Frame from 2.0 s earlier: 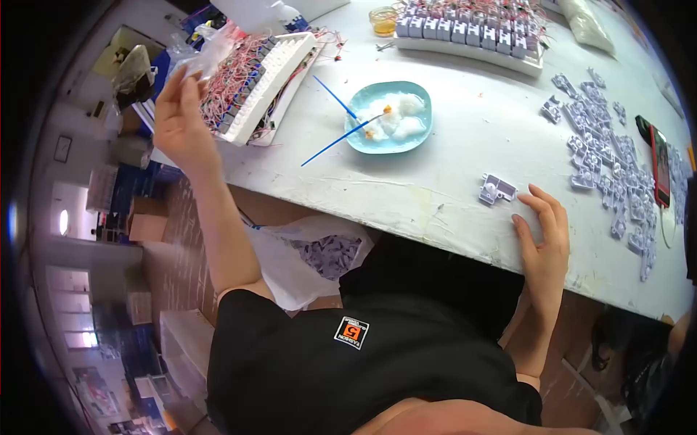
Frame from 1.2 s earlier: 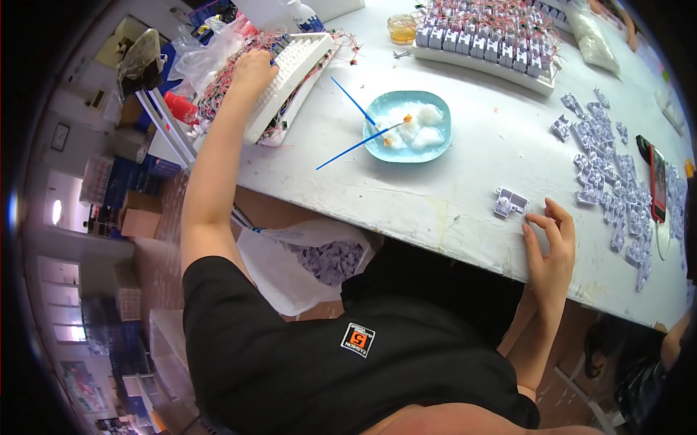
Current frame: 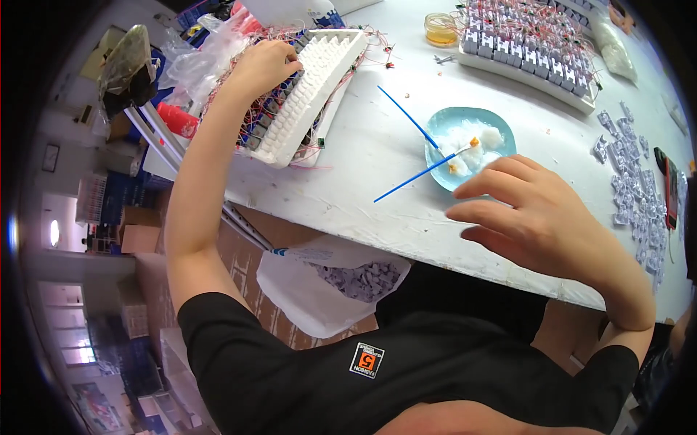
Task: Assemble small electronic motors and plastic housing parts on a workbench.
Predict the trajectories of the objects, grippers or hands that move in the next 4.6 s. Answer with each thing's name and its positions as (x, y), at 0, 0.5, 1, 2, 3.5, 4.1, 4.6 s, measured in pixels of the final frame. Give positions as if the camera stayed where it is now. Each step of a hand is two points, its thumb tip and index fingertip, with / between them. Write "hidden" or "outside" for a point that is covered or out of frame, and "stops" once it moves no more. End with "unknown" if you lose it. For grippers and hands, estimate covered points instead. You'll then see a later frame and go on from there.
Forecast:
small motor with blue cap and wires: (291, 61) (292, 66) (293, 69) (229, 14) (89, 49) outside (561, 254)
left hand: (296, 66)/(292, 60) (285, 68)/(294, 59) (272, 73)/(276, 59) (241, 17)/(236, 8) (98, 45)/(91, 36) outside (568, 279)/(582, 261)
right hand: (480, 235)/(465, 217) (329, 64)/(325, 66) (304, 77)/(303, 65) (254, 14)/(249, 1) (254, 28)/(250, 29) (475, 139)/(454, 129) (604, 276)/(604, 262)

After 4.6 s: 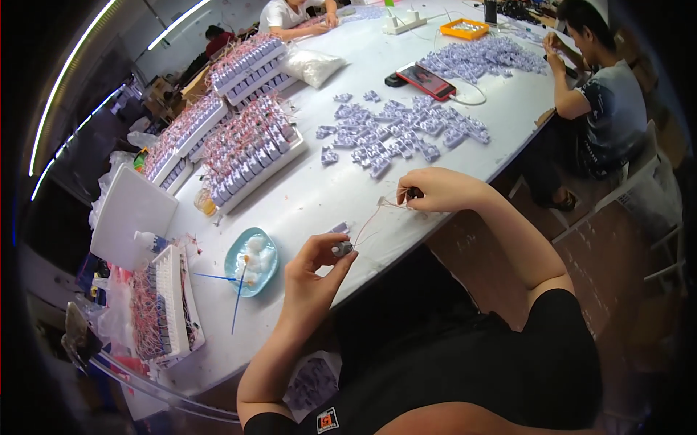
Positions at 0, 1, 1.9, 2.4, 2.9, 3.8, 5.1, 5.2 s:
small motor with blue cap and wires: (342, 249) (364, 251) (362, 253) (357, 252) (361, 253) (356, 252) (348, 237) (364, 223)
left hand: (351, 257)/(344, 238) (366, 264)/(356, 248) (366, 264)/(354, 250) (362, 263)/(352, 248) (363, 264)/(353, 249) (359, 262)/(350, 247) (346, 249)/(335, 240) (356, 240)/(339, 224)
right hand: (412, 207)/(405, 201) (373, 249)/(375, 236) (376, 243)/(376, 240) (371, 246)/(366, 239) (374, 243)/(375, 238) (368, 242)/(360, 234) (365, 232)/(350, 228) (386, 217)/(371, 212)

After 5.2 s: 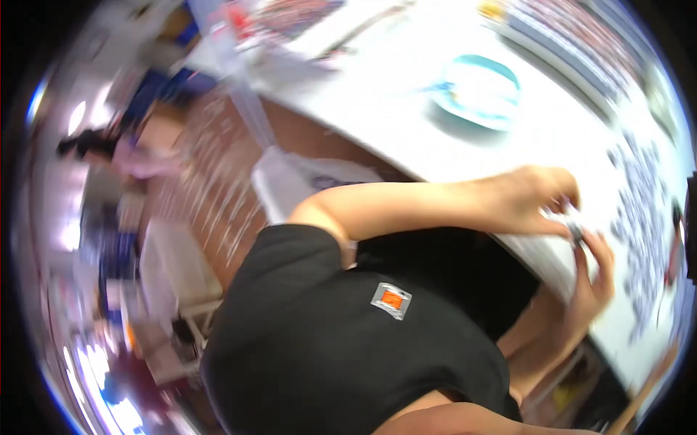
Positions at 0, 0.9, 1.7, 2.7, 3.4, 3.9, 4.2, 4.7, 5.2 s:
small motor with blue cap and wires: (575, 233) (565, 213) (559, 209) (537, 218) (540, 218) (539, 214) stops
lavender plastic gearbox housing: hidden (546, 201) (525, 206) (526, 213) stops
blue grease brush: (438, 87) (438, 87) (438, 87) (438, 87) (438, 87) (438, 87) (424, 78) (536, 167) (541, 168)
left hand: (561, 235)/(573, 207) (537, 216)/(548, 193) (508, 210)/(527, 189) (508, 221)/(533, 201) (413, 124)/(426, 114) (381, 86)/(396, 88) (374, 59)/(394, 60) (533, 152)/(532, 151) (549, 168)/(547, 165)
right hand: (579, 251)/(584, 235) (571, 229)/(573, 213) (562, 224)/(568, 209) (541, 234)/(544, 216) stops

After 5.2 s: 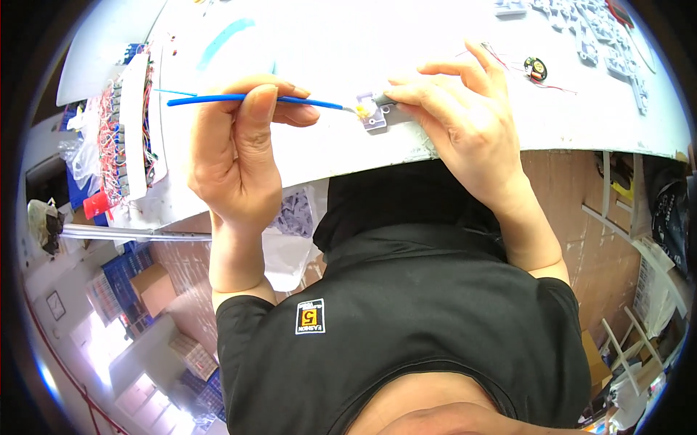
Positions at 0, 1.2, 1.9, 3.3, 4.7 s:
blue grease brush: (269, 99) (359, 197) (167, 159) hidden (201, 115)
left hand: (262, 96)/(279, 82) (357, 210)/(373, 187) (154, 210)/(153, 167) (451, 222)/(456, 232) (353, 127)/(309, 86)
right hand: (413, 104)/(400, 88) (410, 102)/(406, 86) (411, 101)/(407, 84) (364, 77)/(384, 67) (416, 73)/(421, 55)

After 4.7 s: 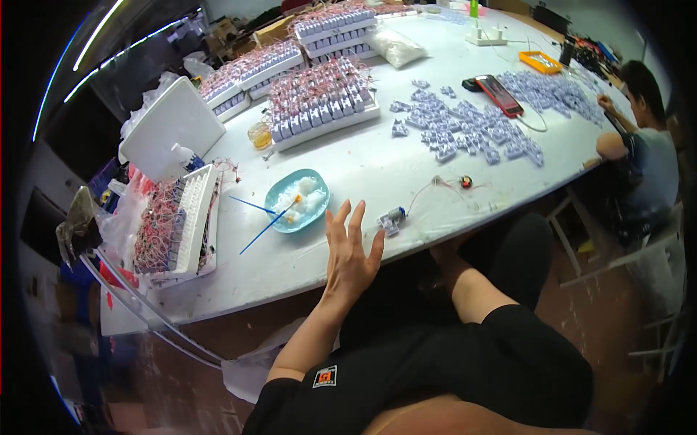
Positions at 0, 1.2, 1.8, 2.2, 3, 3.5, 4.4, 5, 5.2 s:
left hand: (380, 234)/(362, 204) (352, 235)/(350, 214) (326, 240)/(333, 227) (243, 224)/(239, 208) (240, 135)/(237, 132) (311, 349)/(312, 349) (306, 345)/(287, 343) (326, 348)/(310, 341) (331, 346)/(317, 342)
right hand: (403, 222)/(405, 209) (402, 307)/(400, 302) (415, 297)/(399, 290) (464, 173)/(455, 161) (451, 188)/(455, 169) (455, 192)/(457, 174) (394, 200)/(388, 176) (377, 186)/(367, 165) (384, 181)/(372, 163)

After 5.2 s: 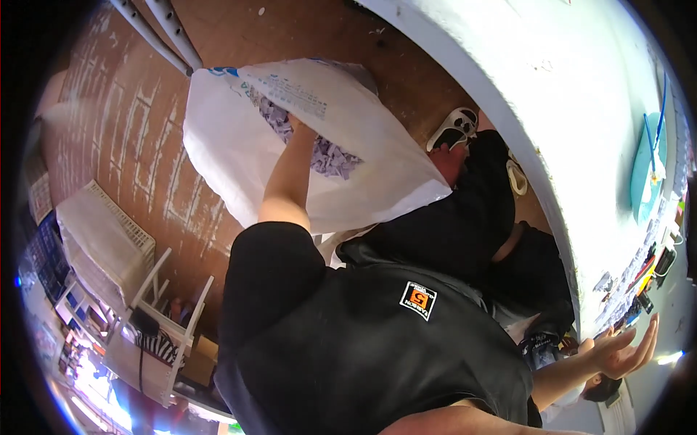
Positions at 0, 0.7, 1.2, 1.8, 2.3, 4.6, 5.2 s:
handful of lavender plastic parts: hidden (293, 138) (244, 214) hidden hidden hidden hidden
left hand: (324, 117)/(314, 98) (314, 146)/(303, 130) (248, 192)/(233, 143) unknown
right hand: (640, 330)/(654, 326) (620, 316)/(637, 305) (604, 315)/(623, 306) (609, 289)/(632, 296) (608, 295)/(629, 291) (614, 296)/(627, 293) (609, 296)/(624, 294)

